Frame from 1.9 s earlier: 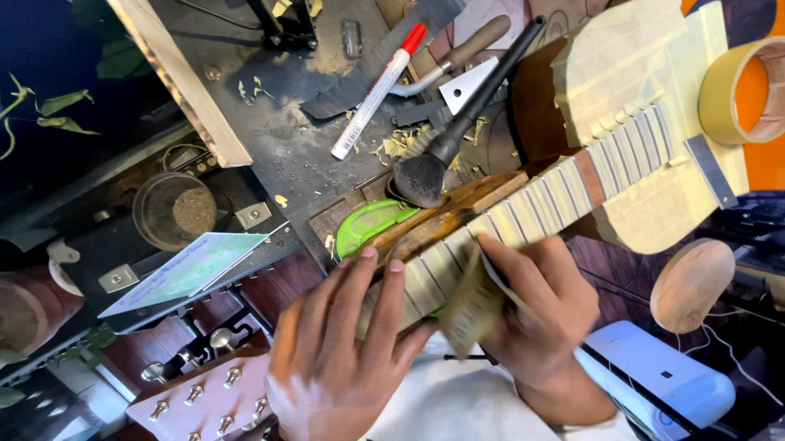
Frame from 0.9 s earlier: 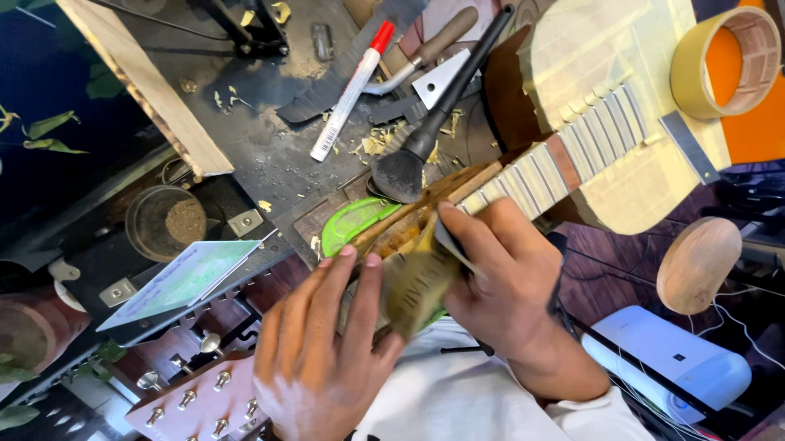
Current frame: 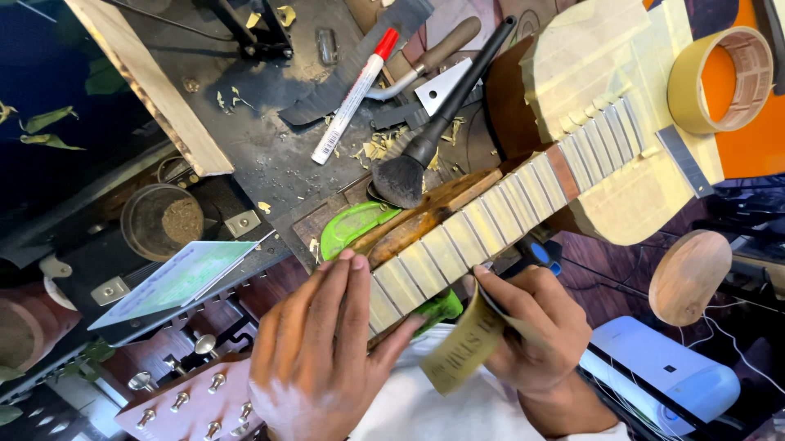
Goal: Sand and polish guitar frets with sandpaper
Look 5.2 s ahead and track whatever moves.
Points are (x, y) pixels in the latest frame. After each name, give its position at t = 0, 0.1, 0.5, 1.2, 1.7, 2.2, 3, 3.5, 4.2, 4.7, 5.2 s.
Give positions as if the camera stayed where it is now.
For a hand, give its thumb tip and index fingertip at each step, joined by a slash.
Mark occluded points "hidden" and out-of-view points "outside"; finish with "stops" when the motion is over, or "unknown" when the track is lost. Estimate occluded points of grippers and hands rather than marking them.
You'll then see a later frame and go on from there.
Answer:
yellow-backed sandpaper strip: (476, 331) (495, 342) (483, 329) (411, 274) (419, 275) (504, 357) (434, 284) (467, 332) (451, 292) (478, 328) (463, 305)
left hand: (428, 312)/(361, 260) (431, 311)/(359, 260) (426, 311)/(359, 258) (416, 330)/(362, 261) (415, 326)/(364, 260) (431, 311)/(363, 263) (407, 332)/(361, 260) (404, 323)/(360, 261) (397, 323)/(360, 259) (419, 320)/(363, 259) (424, 318)/(363, 260)
right hand: (473, 291)/(480, 272) (475, 289)/(488, 275) (461, 281)/(479, 266) (436, 240)/(441, 211) (446, 246)/(445, 216) (473, 304)/(495, 288) (439, 239)/(448, 224) (460, 272)/(469, 257) (442, 250)/(452, 238) (454, 269)/(471, 256) (450, 259)/(463, 245)

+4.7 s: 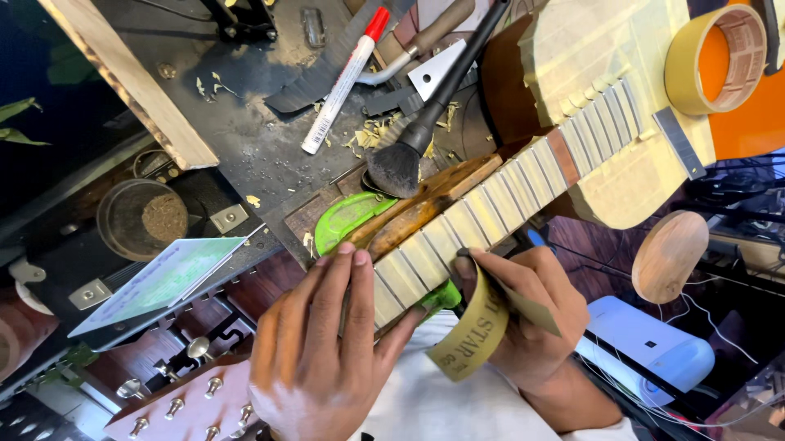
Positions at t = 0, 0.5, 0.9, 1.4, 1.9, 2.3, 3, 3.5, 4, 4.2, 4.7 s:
yellow-backed sandpaper strip: (482, 318) (465, 296) (464, 290) (435, 275) (495, 316) (458, 288) (481, 320) (445, 274) (436, 269) (471, 304) (509, 335)
left hand: (424, 314)/(363, 253) (429, 312)/(363, 254) (430, 313)/(366, 255) (427, 323)/(364, 254) (440, 300)/(367, 254) (433, 310)/(369, 252) (433, 305)/(368, 255) (427, 309)/(369, 254) (430, 321)/(367, 254) (436, 307)/(370, 256) (438, 299)/(368, 256)
right hand: (456, 260)/(473, 246) (451, 249)/(463, 235) (449, 246)/(462, 233) (446, 229)/(450, 219) (475, 271)/(495, 255) (448, 234)/(461, 223) (475, 278)/(480, 253) (451, 241)/(457, 217) (458, 238)/(452, 215) (463, 279)/(474, 243) (483, 284)/(499, 269)

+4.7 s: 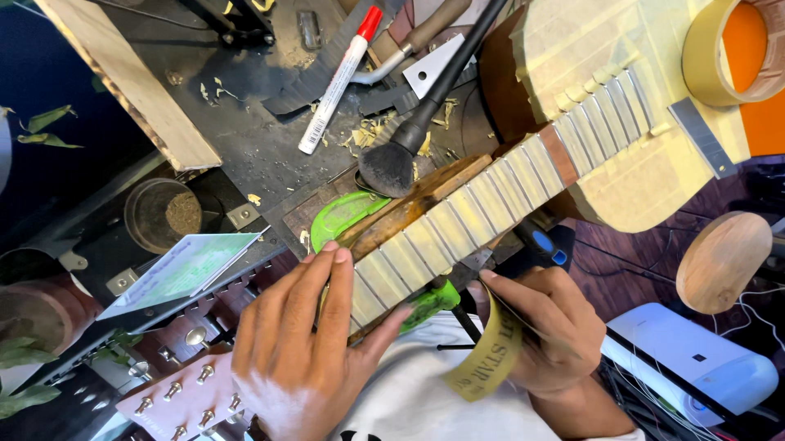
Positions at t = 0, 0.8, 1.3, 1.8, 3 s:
yellow-backed sandpaper strip: (495, 343) (470, 330) (500, 381) (481, 400) (449, 399)
right hand: (473, 288)/(488, 274) (456, 275)/(464, 262) (472, 335)/(484, 324) (448, 366)/(453, 352) (419, 378)/(416, 368)

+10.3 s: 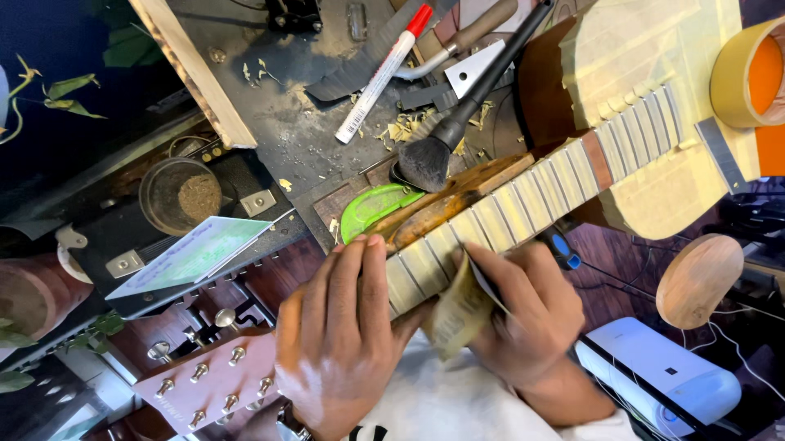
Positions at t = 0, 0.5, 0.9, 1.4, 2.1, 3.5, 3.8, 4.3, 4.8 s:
yellow-backed sandpaper strip: (462, 300) (443, 278) (459, 293) (425, 259) (488, 342) (518, 354) (492, 342) (448, 294) (477, 338)
left hand: (440, 304)/(376, 241) (420, 306)/(374, 240) (420, 304)/(375, 241) (411, 308)/(374, 238) (445, 301)/(373, 239) (446, 301)/(372, 238) (439, 306)/(370, 238) (381, 297)/(370, 239) (433, 308)/(373, 238)
right hand: (461, 263)/(469, 243) (462, 251)/(459, 228) (470, 262)/(466, 236) (449, 235)/(450, 209) (471, 287)/(485, 267) (490, 294)/(501, 284) (470, 281)/(479, 267) (448, 247)/(456, 229) (461, 273)/(472, 263)

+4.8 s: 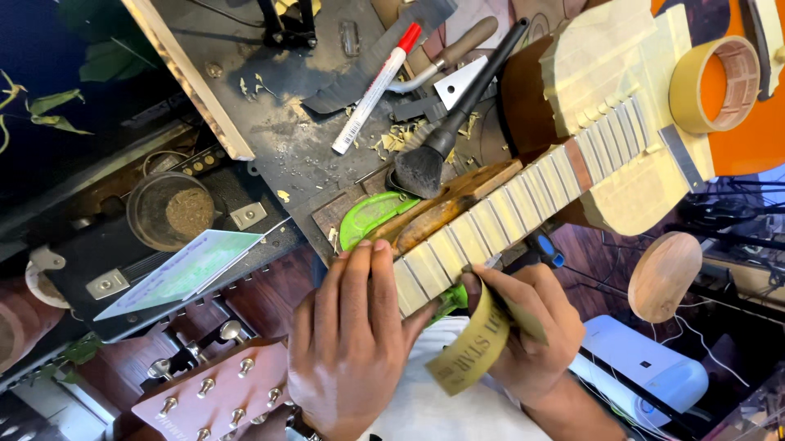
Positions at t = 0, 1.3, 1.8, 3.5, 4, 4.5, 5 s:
yellow-backed sandpaper strip: (482, 333) (460, 300) (431, 266) hidden hidden (594, 338) (534, 344)
left hand: (444, 305)/(381, 242) (431, 296)/(381, 243) (390, 298)/(385, 246) unknown
right hand: (463, 273)/(473, 263) (458, 260)/(464, 246) (447, 248)/(449, 222) unknown

